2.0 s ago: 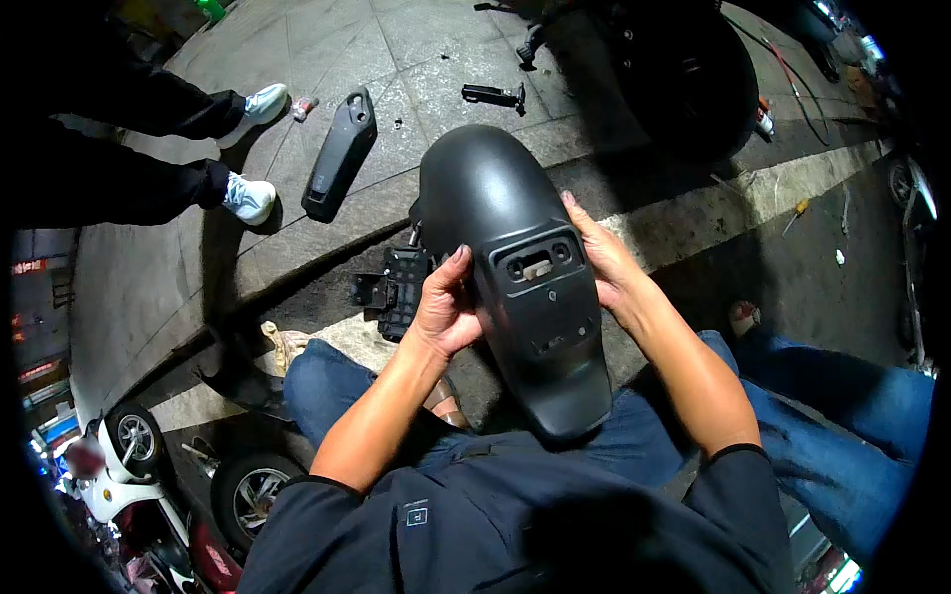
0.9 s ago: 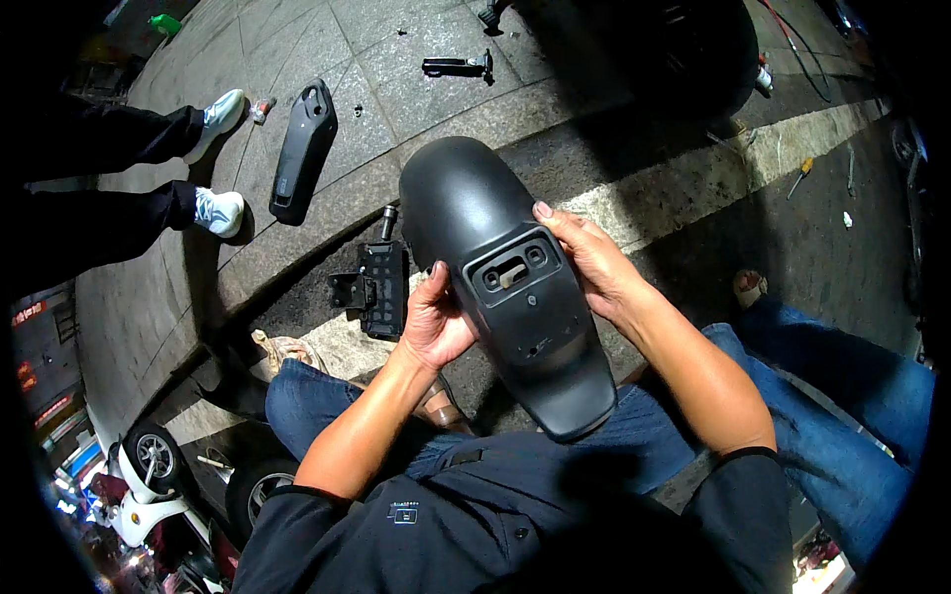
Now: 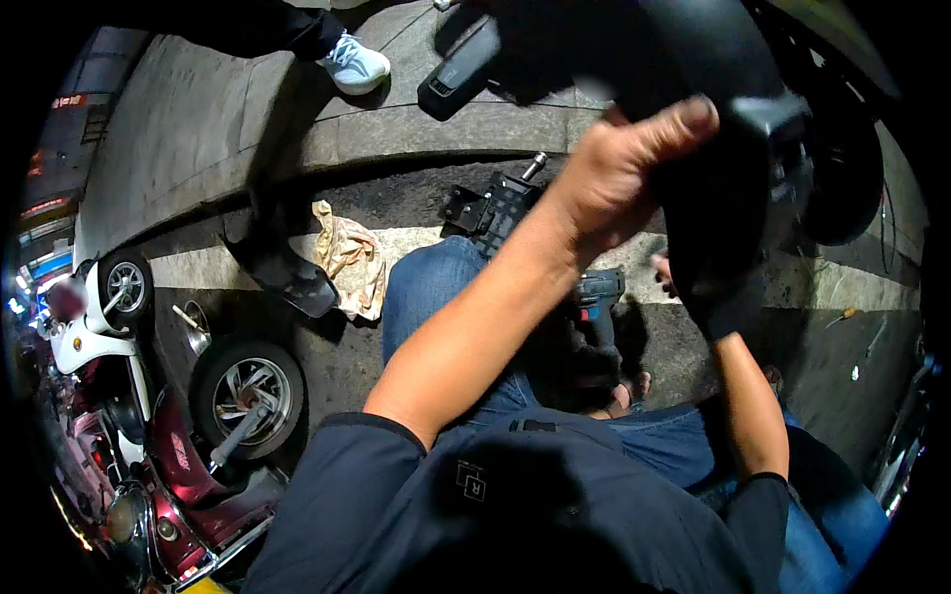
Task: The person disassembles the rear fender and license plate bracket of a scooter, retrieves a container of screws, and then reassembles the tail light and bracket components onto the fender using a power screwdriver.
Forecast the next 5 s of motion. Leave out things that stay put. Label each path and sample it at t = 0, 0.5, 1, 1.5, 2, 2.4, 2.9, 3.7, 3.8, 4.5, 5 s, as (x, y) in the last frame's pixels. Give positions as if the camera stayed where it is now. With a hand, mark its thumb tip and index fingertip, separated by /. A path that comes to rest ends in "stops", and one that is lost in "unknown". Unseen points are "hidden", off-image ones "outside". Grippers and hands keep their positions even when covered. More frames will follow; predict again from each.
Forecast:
black plastic scooter fender: (698, 111) (348, 103) (388, 113) (411, 99) (396, 81) (404, 66) (516, 55) (689, 70) (689, 69) (690, 63) (706, 120)
black license plate bracket with red reflector: (490, 212) (489, 223) (512, 221) (592, 237) (563, 236) (632, 264) (850, 233) (821, 256) (824, 259) (821, 241) (795, 185)
left hand: (693, 108)/(719, 118) (247, 81)/(268, 48) (281, 56)/(331, 19) (291, 58)/(318, 33) (256, 85)/(305, 44) (253, 100)/(316, 41) (367, 66)/(437, 22) (722, 138)/(724, 124) (737, 142)/(729, 114) (716, 117)/(724, 107) (667, 82)/(694, 86)
right hand: (670, 260)/(665, 265) (504, 230)/(514, 235) (537, 225)/(549, 216) (590, 206)/(610, 171) (541, 185)/(516, 151) (623, 233)/(629, 217) (880, 261)/(874, 239) (808, 237)/(782, 207) (807, 239)/(780, 212) (809, 227)/(779, 202) (822, 208)/(797, 213)

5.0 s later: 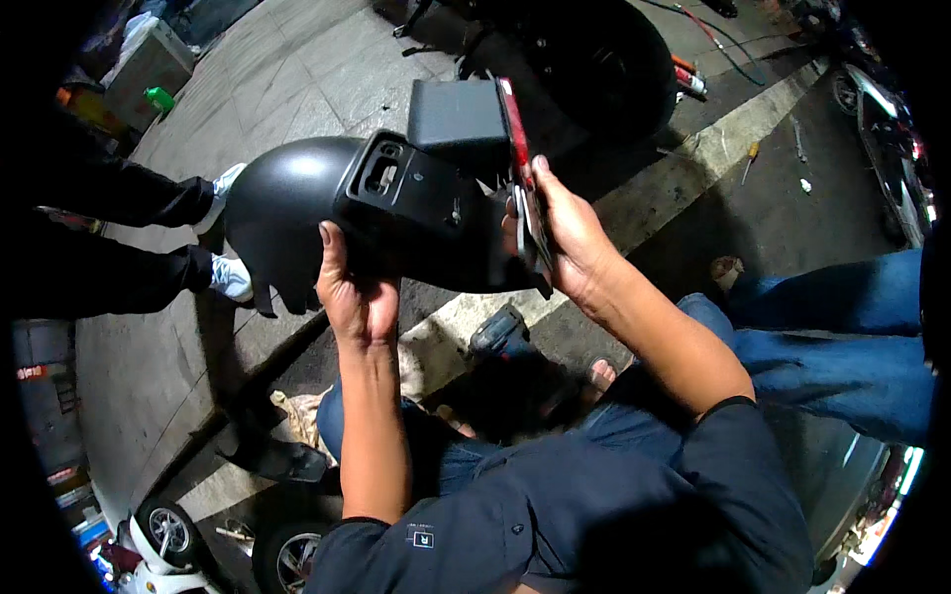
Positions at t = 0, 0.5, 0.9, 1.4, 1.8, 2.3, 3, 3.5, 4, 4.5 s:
black plastic scooter fender: (371, 215) (352, 204) (334, 211) (343, 207) (339, 220) (352, 258) (405, 241) (428, 251) (427, 249) (401, 230)
black license plate bracket with red reflector: (502, 163) (469, 177) (457, 210) (462, 243) (482, 245) (551, 250) (559, 243) (596, 213) stops
left hand: (322, 227)/(345, 205) (333, 212)/(355, 190) (324, 236)/(347, 211) (339, 243)/(372, 226) (393, 244)/(404, 229) (332, 252)/(353, 243) (349, 233)/(374, 219) (357, 227)/(383, 210) (368, 225)/(392, 210) (365, 229)/(393, 215)
right hand: (545, 152)/(515, 186) (502, 162)/(498, 163) (471, 232)/(490, 128) (475, 273)/(476, 165) (473, 251)/(473, 185) (577, 205)/(535, 154) (557, 176)/(522, 143) (616, 137)/(562, 144) (624, 137)/(565, 140) (617, 133)/(553, 138)

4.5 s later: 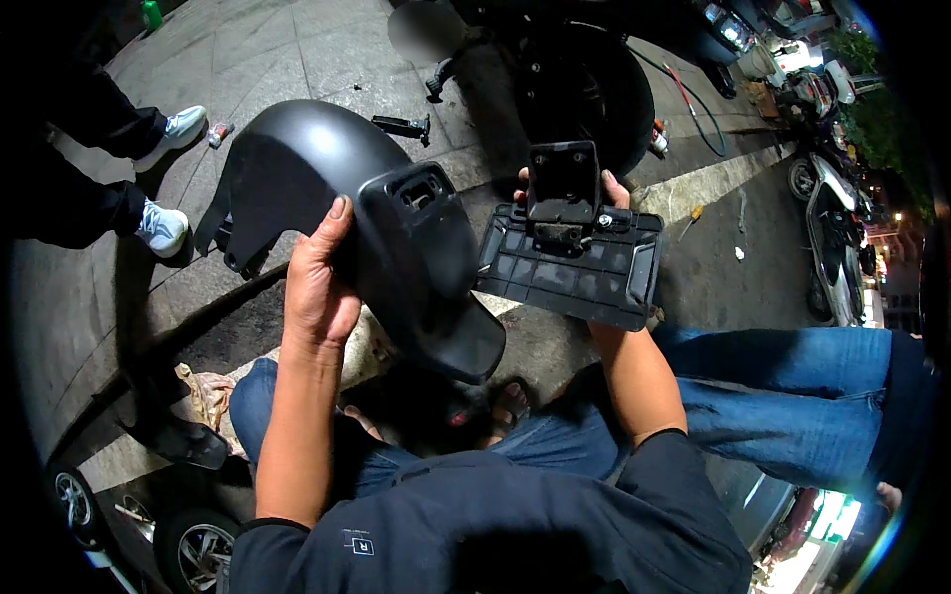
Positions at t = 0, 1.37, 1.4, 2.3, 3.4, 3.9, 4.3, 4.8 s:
black plastic scooter fender: (369, 215) (376, 209) (365, 211) (387, 172) (471, 282) (466, 280) stops
black license plate bracket with red reflector: (571, 242) (499, 266) (497, 266) hidden (387, 326) (390, 322) stops
left hand: (331, 204)/(363, 196) (406, 238)/(422, 235) (405, 239)/(421, 234) (466, 292)/(463, 274) (491, 339)/(486, 313) stops
right hand: (609, 171)/(545, 160) (493, 263)/(506, 206) (490, 264)/(503, 206) (504, 228)/(472, 227) (499, 318)/(479, 319) stops

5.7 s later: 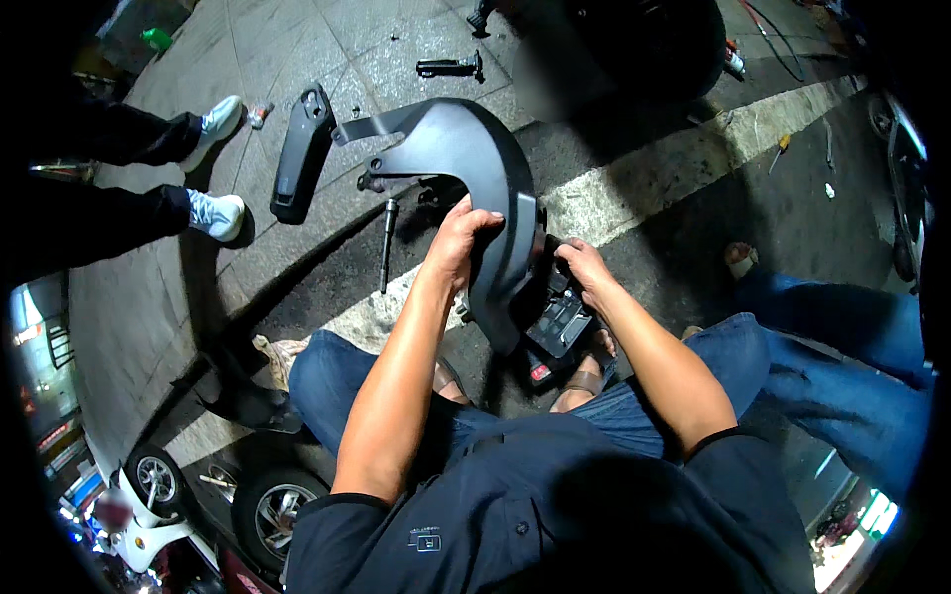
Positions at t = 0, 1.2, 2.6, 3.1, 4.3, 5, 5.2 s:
black plastic scooter fender: (483, 186) (410, 173) (380, 219) stops
black license plate bracket with red reflector: (556, 309) (539, 302) (601, 272) (723, 230) hidden hidden hidden
left hand: (498, 218)/(506, 197) (458, 241)/(441, 218) (549, 236)/(541, 221) (546, 241)/(543, 228) unknown
right hand: (555, 251)/(551, 247) (582, 212)/(573, 205) (707, 197)/(701, 184) (690, 180)/(686, 170) unknown

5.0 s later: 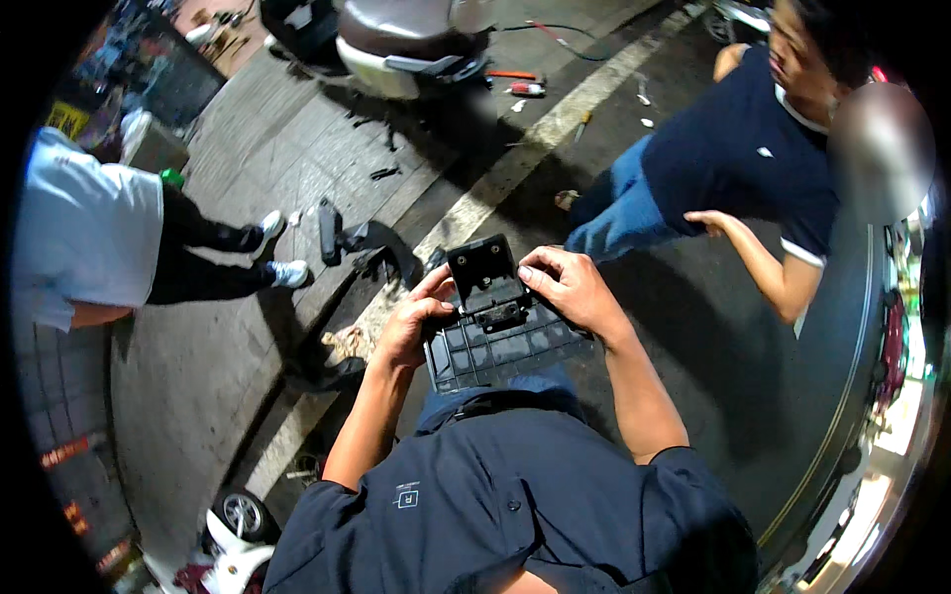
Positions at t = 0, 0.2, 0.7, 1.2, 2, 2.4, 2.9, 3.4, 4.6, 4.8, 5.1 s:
black license plate bracket with red reflector: (498, 324) (627, 377) (791, 428) (803, 395) (867, 169) (821, 72) outside outside outside outside outside
left hand: (446, 309)/(459, 263) (535, 335)/(547, 286) (748, 394)/(749, 365) (775, 366)/(773, 355) (836, 167)/(829, 158) (792, 80)/(783, 77) outside outside outside outside outside
right hand: (525, 273)/(529, 270) (620, 316)/(617, 310) (772, 424)/(770, 413) (789, 399)/(790, 390) (847, 183)/(851, 175) (810, 84)/(810, 76) (759, 93)/(759, 96) outside outside outside outside

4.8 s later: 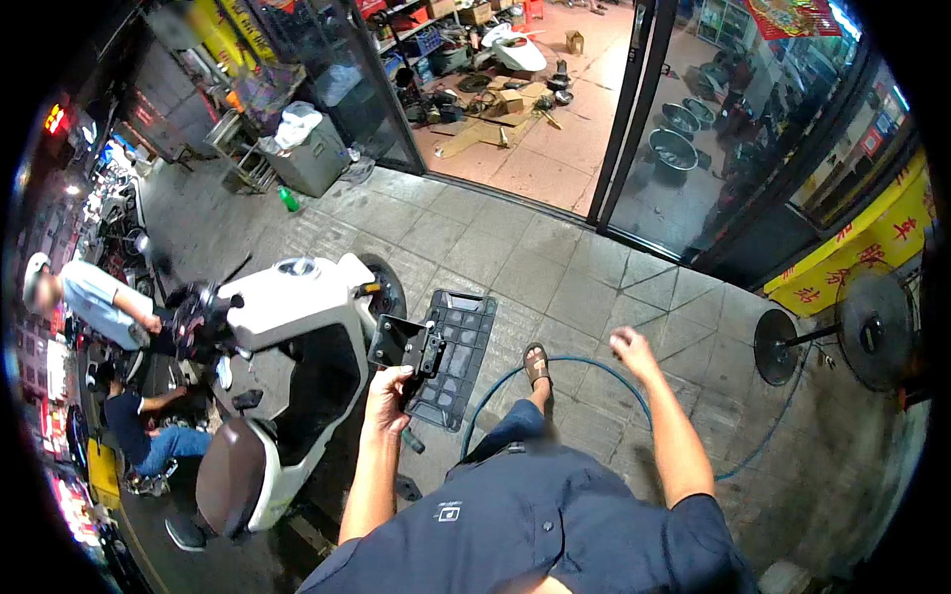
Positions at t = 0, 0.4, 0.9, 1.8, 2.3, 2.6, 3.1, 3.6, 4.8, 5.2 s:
black license plate bracket with red reflector: (440, 356) (497, 135) (477, 54) (433, 32) (407, 46) (393, 47) (384, 55) (392, 78) (392, 58) (407, 53)
dark container of screws: hidden hidden (403, 140) (403, 140) (403, 140) (403, 140) (403, 140) (403, 140) (445, 93) (447, 87)
left hand: (410, 368)/(421, 358) (471, 138)/(477, 140) (467, 55)/(469, 57) (427, 32)/(430, 35) (403, 45)/(403, 49) (387, 46)/(388, 49) (379, 55)/(380, 57) (387, 78)/(389, 82) (391, 58)/(392, 62) (410, 51)/(411, 55)
right hand: (615, 343)/(616, 338) (661, 368)/(655, 372) (603, 148)/(602, 153) (546, 93)/(547, 96) (474, 53)/(476, 55) (445, 60)/(447, 63) (414, 72)/(417, 74) (378, 81)/(380, 85) (416, 65)/(420, 67) (428, 60)/(430, 61)

